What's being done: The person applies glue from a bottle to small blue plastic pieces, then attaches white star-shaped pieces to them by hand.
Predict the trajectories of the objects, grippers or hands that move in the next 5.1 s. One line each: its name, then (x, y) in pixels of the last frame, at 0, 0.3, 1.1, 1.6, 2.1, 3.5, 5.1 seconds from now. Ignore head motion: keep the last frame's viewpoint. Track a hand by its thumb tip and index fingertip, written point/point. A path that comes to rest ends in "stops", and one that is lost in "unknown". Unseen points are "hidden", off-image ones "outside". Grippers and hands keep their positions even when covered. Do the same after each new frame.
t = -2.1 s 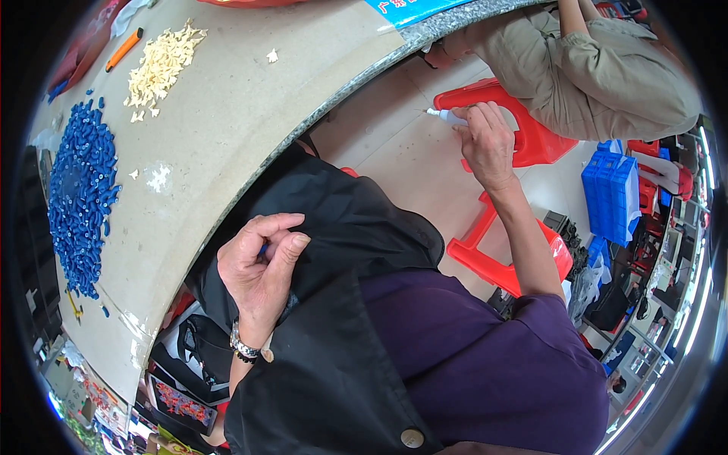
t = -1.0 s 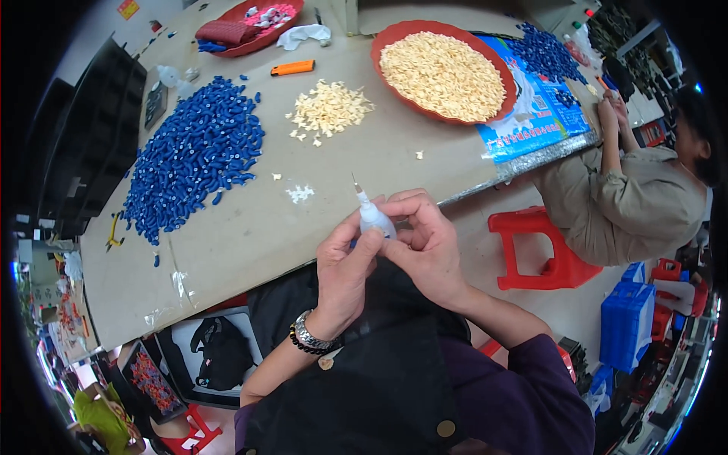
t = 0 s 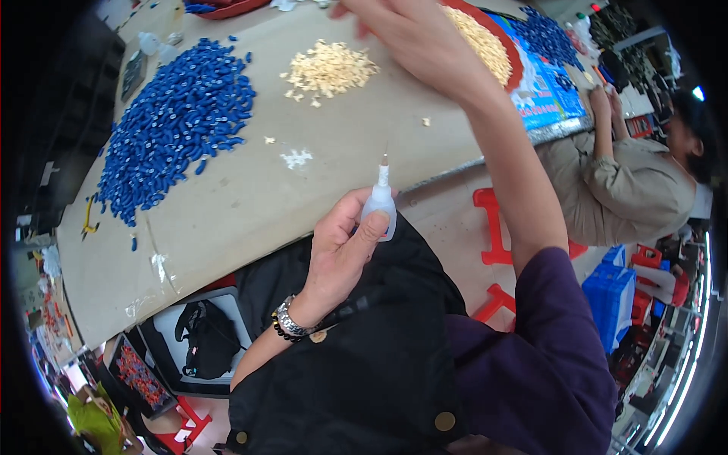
white glue bottle: (380, 210) (423, 220) (410, 220) stops
orange lighter: (417, 119) (485, 195) (447, 215) (443, 209) stops
left hand: (384, 213)/(391, 192) (431, 231)/(425, 219) (418, 227)/(412, 223) stops
right hand: outside (481, 205)/(468, 194) (456, 201)/(443, 203) (454, 187)/(439, 214) (451, 192)/(442, 214) stops

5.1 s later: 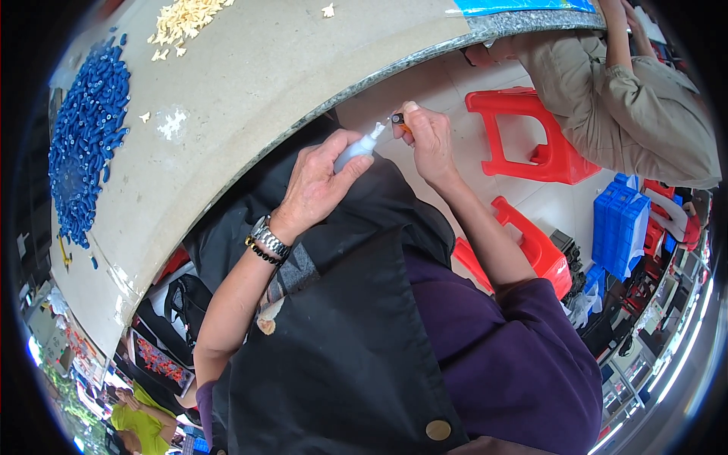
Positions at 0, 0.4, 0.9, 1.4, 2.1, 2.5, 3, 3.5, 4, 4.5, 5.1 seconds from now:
white glue bottle: (361, 149) (358, 147) (365, 188) (130, 131) hidden hidden hidden hidden hidden hidden hidden
orange lighter: (404, 125) (411, 122) (383, 32) (207, 51) (214, 47) stops
left hand: (369, 160)/(361, 145) (369, 157)/(361, 143) (369, 211)/(376, 174) (126, 137)/(136, 103) unknown
right hand: (413, 103)/(398, 131) (421, 105)/(411, 130) (359, 41)/(369, 20) (197, 64)/(162, 36) unknown

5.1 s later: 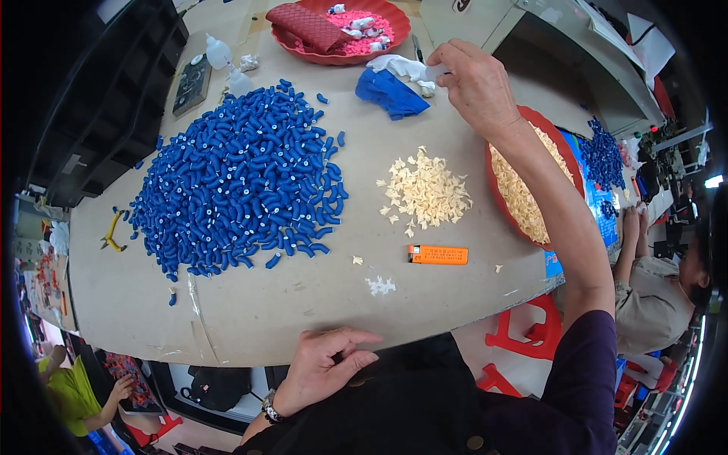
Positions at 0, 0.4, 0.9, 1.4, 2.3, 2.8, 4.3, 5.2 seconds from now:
white glue bottle: (437, 73) (439, 68) (436, 71) (427, 81) (431, 86) (478, 155) (478, 290) (458, 356)
orange lighter: (438, 255) (438, 255) (438, 255) (438, 255) (438, 255) (438, 255) (438, 255) (520, 284)
left hand: (372, 355)/(377, 338) (374, 355)/(378, 340) (374, 356)/(379, 341) (374, 356)/(378, 340) (370, 354)/(375, 336) (390, 317)/(384, 266) (483, 306)/(480, 291) (458, 368)/(460, 355)
right hand: (447, 74)/(440, 62) (448, 70)/(443, 57) (447, 73)/(439, 59) (443, 78)/(430, 67) (446, 85)/(437, 74) (478, 163)/(468, 130) (528, 296)/(543, 263) (520, 278)/(510, 267)

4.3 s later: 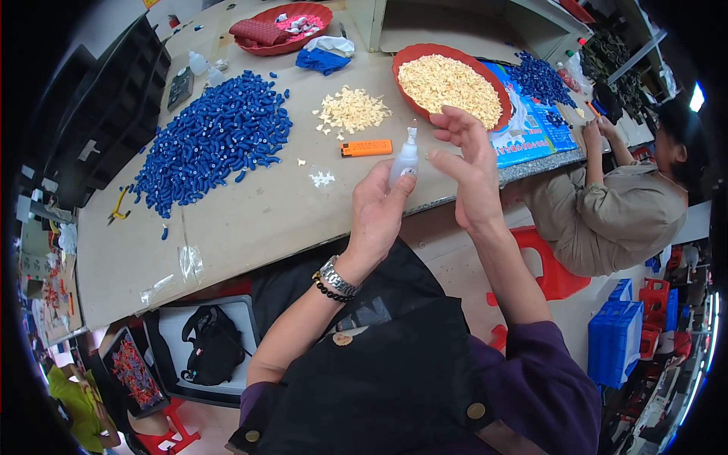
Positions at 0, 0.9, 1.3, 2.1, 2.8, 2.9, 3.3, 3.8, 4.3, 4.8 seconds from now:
white glue bottle: (405, 166) (418, 253) (417, 231) (411, 232) stops
orange lighter: (367, 148) (438, 148) (477, 227) (449, 229) stops
left hand: (411, 176)/(411, 172) (420, 263)/(423, 255) (417, 240)/(419, 233) (411, 239)/(407, 236) stops
right hand: (436, 142)/(442, 116) (442, 149)/(432, 146) (486, 223)/(463, 223) (456, 214)/(444, 238) (452, 217)/(444, 233) (451, 218)/(445, 233) (451, 218)/(444, 234) stops

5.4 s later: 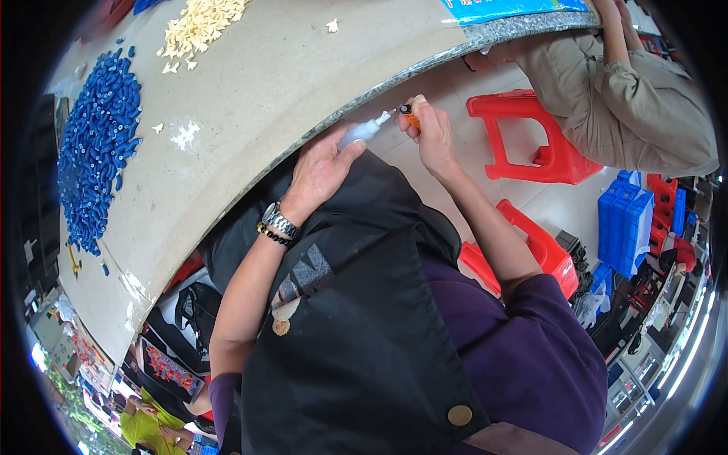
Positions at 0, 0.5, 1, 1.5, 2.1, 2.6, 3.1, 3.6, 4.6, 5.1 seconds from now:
white glue bottle: (362, 132) (362, 132) (362, 132) (362, 132) (362, 133) (363, 131) (384, 179) (184, 155) hidden hidden
orange lighter: (412, 117) (413, 117) (412, 118) (407, 120) (410, 120) (417, 118) (482, 80) (248, 63) (178, 83) (178, 83)
left hand: (361, 145)/(358, 132) (361, 145)/(357, 133) (361, 146)/(357, 132) (361, 143)/(358, 127) (361, 145)/(359, 127) (362, 144)/(360, 127) (386, 196)/(390, 175) (187, 178)/(196, 138) unknown
right hand: (419, 100)/(406, 121) (421, 100)/(408, 119) (421, 101)/(411, 123) (415, 104)/(399, 118) (418, 101)/(404, 123) (426, 101)/(413, 123) (476, 74)/(472, 56) (257, 70)/(241, 54) unknown

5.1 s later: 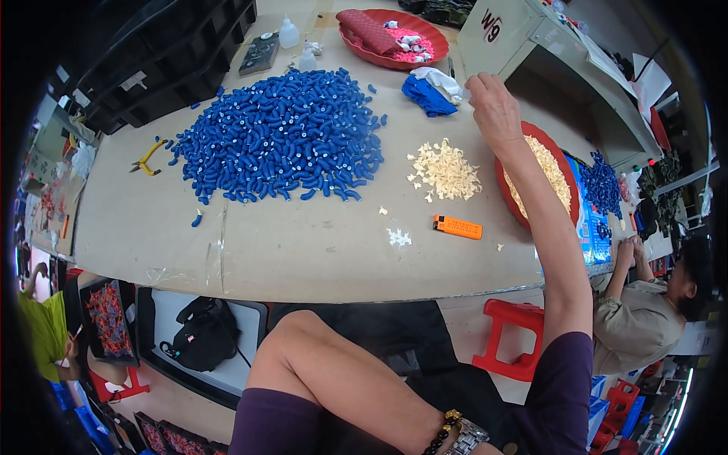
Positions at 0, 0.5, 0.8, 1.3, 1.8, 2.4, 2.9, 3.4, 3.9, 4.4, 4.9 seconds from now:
white glue bottle: (468, 93) (467, 95) (466, 95) (461, 95) (482, 95) (430, 183) (410, 220) (411, 228) (408, 229) (395, 222) (392, 227)
small blue plastic piece: hidden hidden hidden hidden (442, 281) (365, 247) (320, 226) stops
blue piece with white star: (197, 220) (197, 220) (197, 220) (197, 220) (197, 220) (197, 220) (197, 220) (197, 220) (215, 219) (296, 247) (290, 244)
right hand: (480, 97)/(474, 90) (474, 99)/(471, 88) (473, 98)/(470, 87) (469, 98)/(466, 88) (474, 99)/(474, 82) (439, 181)/(420, 154) (417, 222)/(405, 192) (412, 235)/(406, 205) (405, 239)/(404, 208) (388, 232)/(397, 205) (385, 237)/(394, 212)

